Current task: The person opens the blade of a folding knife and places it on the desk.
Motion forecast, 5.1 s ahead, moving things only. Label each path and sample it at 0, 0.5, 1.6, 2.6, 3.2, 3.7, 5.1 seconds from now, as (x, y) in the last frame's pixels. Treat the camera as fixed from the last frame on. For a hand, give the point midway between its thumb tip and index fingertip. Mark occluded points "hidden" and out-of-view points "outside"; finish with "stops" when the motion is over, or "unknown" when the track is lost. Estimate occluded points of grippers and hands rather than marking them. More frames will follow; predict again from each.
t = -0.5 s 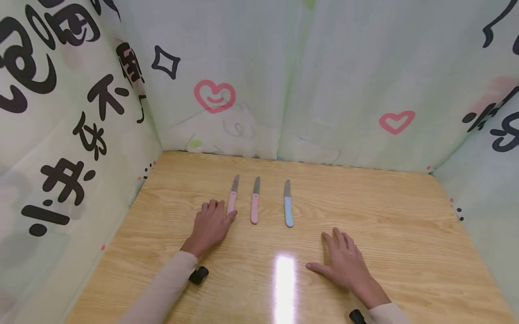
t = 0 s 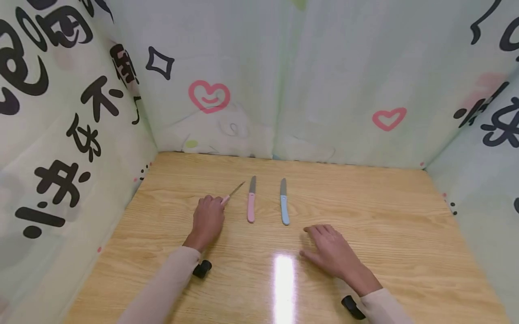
pink folding knife: (225, 200) (254, 222) (224, 205) stops
pink folding knife: (251, 203) (251, 203) (252, 200) (268, 223) (254, 203) stops
blue folding knife: (285, 206) (285, 206) (285, 206) (285, 206) (285, 206) (285, 230) (291, 215)
left hand: (232, 206) (260, 222) (256, 201) (278, 220) (287, 206) (281, 229) (284, 217)
right hand: (305, 237) (279, 223) (276, 251) (276, 233) (300, 227) (303, 228) (298, 210)

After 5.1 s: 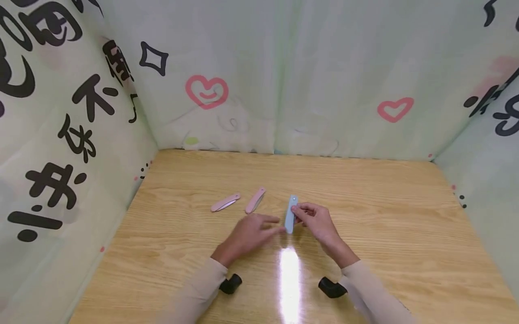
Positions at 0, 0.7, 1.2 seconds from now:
blue folding knife: (291, 214) (302, 205) (301, 206)
left hand: (286, 215) (262, 200) (240, 197)
right hand: (299, 207) (311, 199) (310, 202)

